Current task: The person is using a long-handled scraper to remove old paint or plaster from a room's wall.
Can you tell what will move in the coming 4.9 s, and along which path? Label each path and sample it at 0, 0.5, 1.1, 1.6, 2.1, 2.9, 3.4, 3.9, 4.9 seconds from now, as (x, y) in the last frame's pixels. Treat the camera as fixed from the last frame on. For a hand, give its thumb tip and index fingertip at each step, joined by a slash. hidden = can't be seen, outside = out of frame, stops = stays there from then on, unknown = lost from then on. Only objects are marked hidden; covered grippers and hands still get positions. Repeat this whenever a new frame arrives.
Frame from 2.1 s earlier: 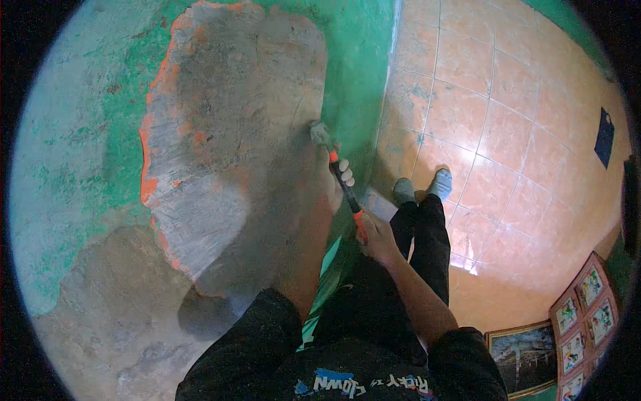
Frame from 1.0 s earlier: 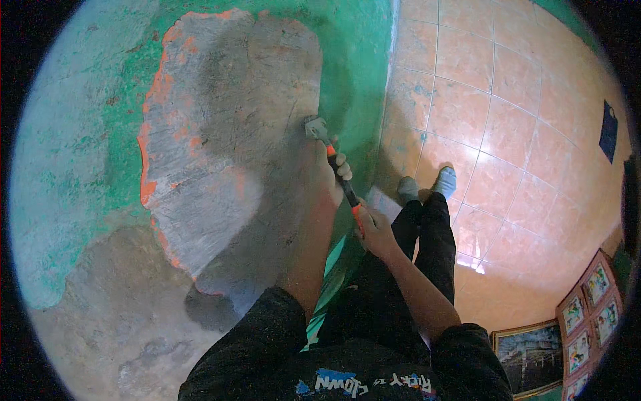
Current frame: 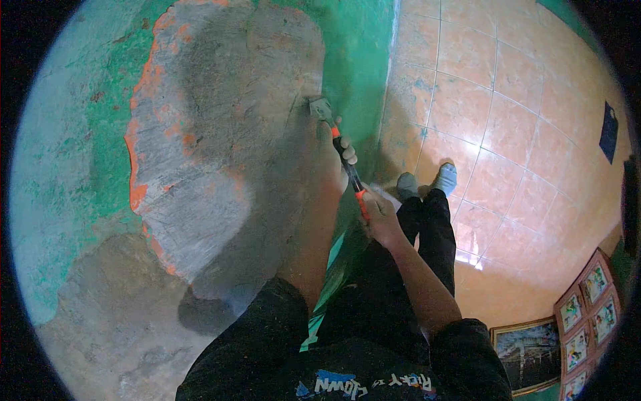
long-handled scraper with black and orange grip: (344, 158) (348, 157) (350, 150) (349, 135) (349, 150) (358, 173) (354, 153) (350, 150) (353, 130)
left hand: (325, 127)/(340, 125) (329, 124)/(342, 121) (330, 112)/(343, 111) (328, 96)/(341, 96) (330, 108)/(344, 111) (334, 132)/(359, 127) (328, 120)/(352, 120) (327, 118)/(348, 116) (326, 99)/(346, 101)
right hand: (364, 197)/(359, 193) (362, 203)/(358, 193) (372, 184)/(362, 176) (368, 177)/(360, 166) (369, 183)/(361, 177) (380, 210)/(367, 202) (371, 190)/(370, 176) (368, 187)/(370, 171) (374, 173)/(373, 158)

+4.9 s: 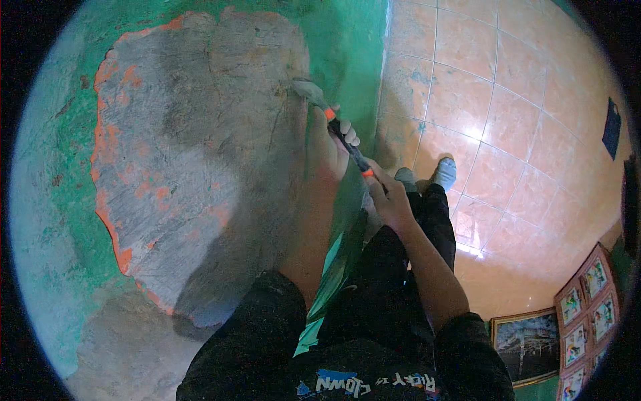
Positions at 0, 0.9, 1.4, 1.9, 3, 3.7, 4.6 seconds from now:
long-handled scraper with black and orange grip: (346, 140) (344, 122) (345, 135) (347, 133) (342, 96) (339, 122) (342, 110)
left hand: (314, 110)/(337, 109) (319, 92)/(339, 90) (319, 100)/(340, 98) (323, 97)/(342, 96) (322, 66)/(336, 67) (321, 83)/(334, 84) (321, 78)/(336, 76)
right hand: (369, 183)/(368, 166) (370, 166)/(369, 150) (368, 175)/(368, 160) (370, 169)/(371, 153) (368, 146)/(368, 130) (366, 160)/(367, 143) (368, 152)/(369, 133)

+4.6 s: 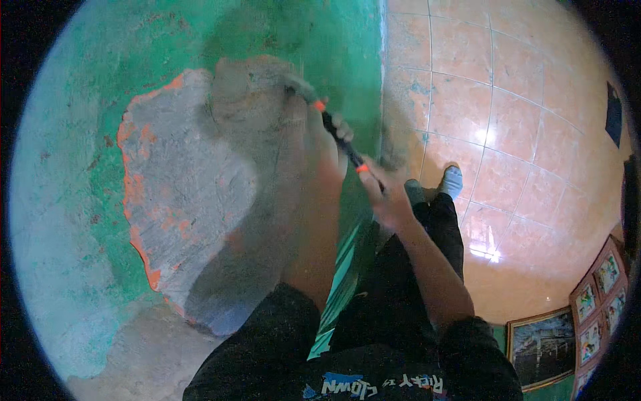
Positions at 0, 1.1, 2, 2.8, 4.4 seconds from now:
long-handled scraper with black and orange grip: (337, 135) (338, 128) (338, 128) (341, 118) (345, 121)
left hand: (314, 106)/(328, 102) (312, 95)/(327, 93) (308, 108)/(323, 107) (306, 82)/(324, 83) (307, 96)/(326, 95)
right hand: (364, 174)/(365, 154) (365, 165)/(366, 150) (365, 165)/(365, 147) (367, 155)/(368, 137) (375, 156)/(374, 138)

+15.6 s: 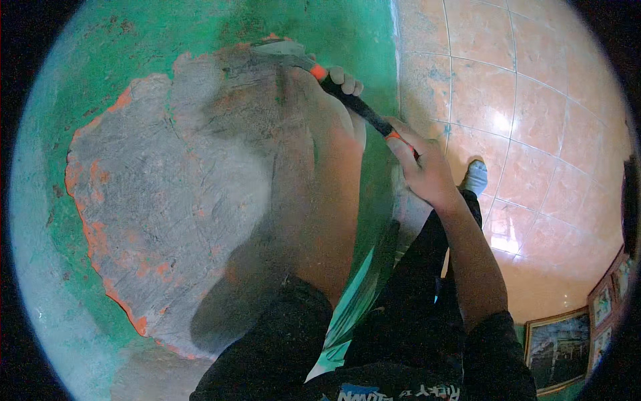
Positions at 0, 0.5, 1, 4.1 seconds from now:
long-handled scraper with black and orange grip: (349, 100) (348, 107) (355, 105) (342, 112)

